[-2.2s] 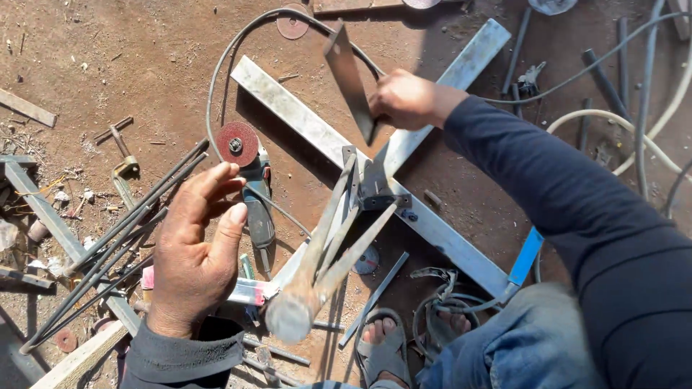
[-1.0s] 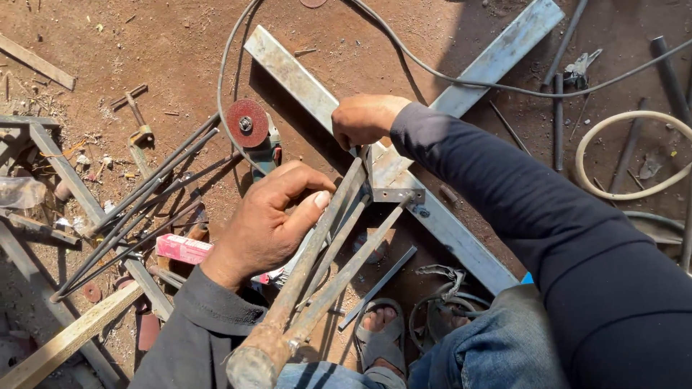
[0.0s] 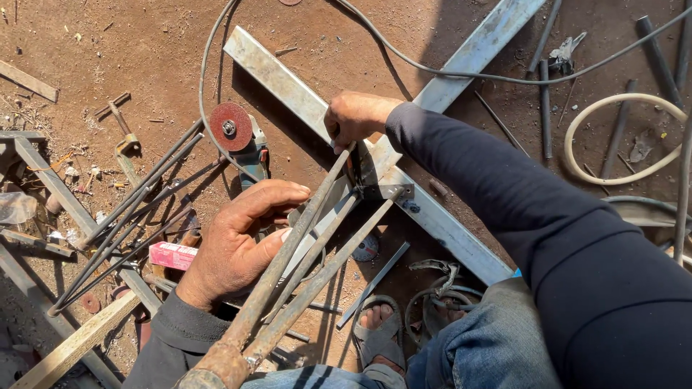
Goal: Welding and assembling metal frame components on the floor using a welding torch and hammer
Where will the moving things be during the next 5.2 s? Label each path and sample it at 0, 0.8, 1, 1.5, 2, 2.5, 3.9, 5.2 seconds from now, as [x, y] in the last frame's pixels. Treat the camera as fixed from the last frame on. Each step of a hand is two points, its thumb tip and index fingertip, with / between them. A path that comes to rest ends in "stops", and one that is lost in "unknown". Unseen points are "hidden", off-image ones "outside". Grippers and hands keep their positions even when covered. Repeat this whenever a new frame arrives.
steel try square with orange handle: [333, 189] [346, 184] [348, 178] [347, 169] [344, 168] [343, 170] [343, 173] [349, 168]
three-pronged metal rod stand with round cap: [297, 272] [297, 272] [297, 272] [312, 267] [322, 267] [326, 268] [320, 269] [311, 255]
left hand: [292, 236]/[305, 199] [301, 244]/[311, 208] [303, 244]/[314, 209] [286, 302]/[289, 289] [307, 312]/[298, 293] [314, 315]/[302, 291] [326, 303]/[301, 286] [323, 260]/[318, 240]

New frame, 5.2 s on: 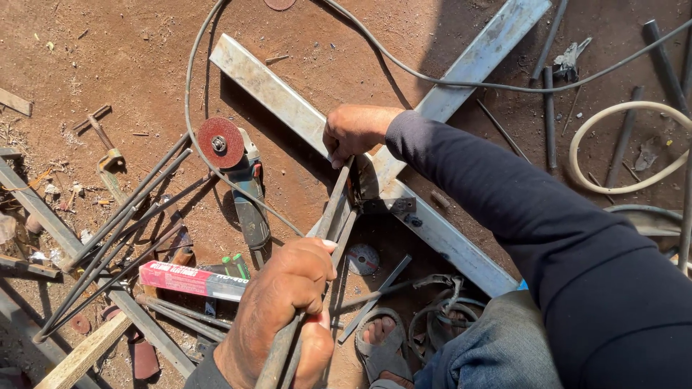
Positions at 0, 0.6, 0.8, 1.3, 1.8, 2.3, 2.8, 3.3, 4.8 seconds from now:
steel try square with orange handle: [346, 197] [349, 194] [349, 193] [351, 191] [334, 155] [464, 169] [593, 279] stops
three-pronged metal rod stand with round cap: [308, 292] [314, 286] [314, 286] [316, 282] [311, 304] [277, 364] [277, 322] [275, 307] [283, 301]
left hand: [320, 323]/[314, 309] [341, 317]/[318, 318] [346, 315]/[322, 317] [347, 310]/[325, 317] [339, 308]/[322, 316] [325, 335]/[310, 340] [326, 308]/[312, 308] [331, 293]/[315, 294] [349, 284]/[326, 287]
right hand: [340, 166]/[336, 161] [341, 167]/[336, 158] [342, 165]/[337, 157] [342, 163]/[339, 157] [341, 107]/[347, 101] [534, 110]/[540, 121] [586, 136]/[594, 128] [472, 165]/[471, 159] [382, 168]/[367, 143]

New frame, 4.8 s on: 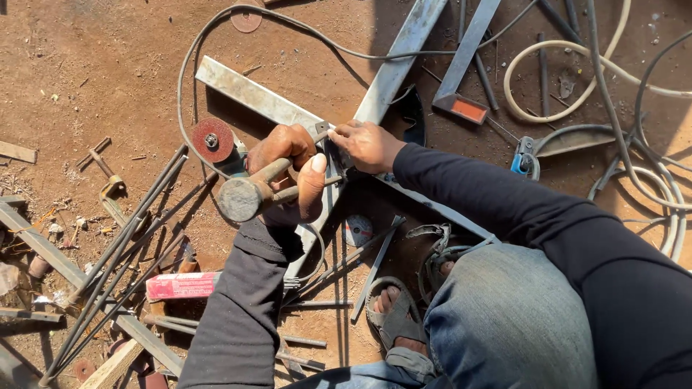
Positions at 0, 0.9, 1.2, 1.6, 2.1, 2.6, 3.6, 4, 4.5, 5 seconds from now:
three-pronged metal rod stand with round cap: [276, 180] [275, 187] [282, 176] [254, 189] [277, 175] [278, 174] [294, 166] [298, 155] stops
blue welding electrode holder with rod: [522, 160] [522, 160] [522, 160] [522, 160] [538, 174] [598, 189] [467, 187] [466, 185] [460, 188] [453, 188]
left hand: [322, 150]/[308, 170] [324, 158]/[304, 174] [324, 165]/[317, 157] [302, 170]/[289, 163] [334, 154]/[312, 162] [335, 152]/[312, 163] [320, 163]/[311, 149] [323, 149]/[313, 134] [320, 156]/[313, 149] [319, 154]/[315, 138]
right hand: [349, 149]/[333, 132] [354, 148]/[347, 147] [435, 73]/[414, 56] outside [521, 179]/[525, 179] [573, 184]/[585, 175] [466, 203]/[474, 160] [465, 201]/[475, 154] [462, 197]/[469, 161] [457, 199]/[464, 159]

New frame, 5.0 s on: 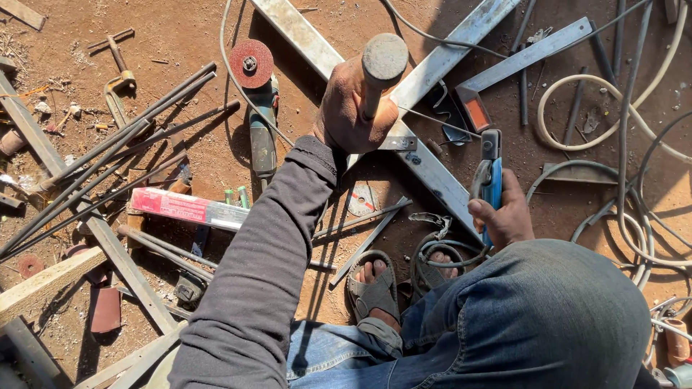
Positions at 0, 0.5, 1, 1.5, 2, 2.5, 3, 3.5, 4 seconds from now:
left hand: [390, 103]/[395, 86] [391, 103]/[400, 79] [386, 105]/[388, 88] [383, 101]/[388, 85] [385, 101]/[396, 79] [386, 101]/[388, 84] [386, 104]/[382, 91] [383, 105]/[380, 91] [390, 103]/[386, 90]
right hand: [471, 202]/[481, 172] [492, 194]/[488, 173] [501, 179]/[482, 173] [502, 179]/[479, 175] [502, 178]/[479, 176] [499, 179]/[479, 177] [503, 180]/[483, 174] [493, 178]/[474, 175] [493, 176]/[475, 174]

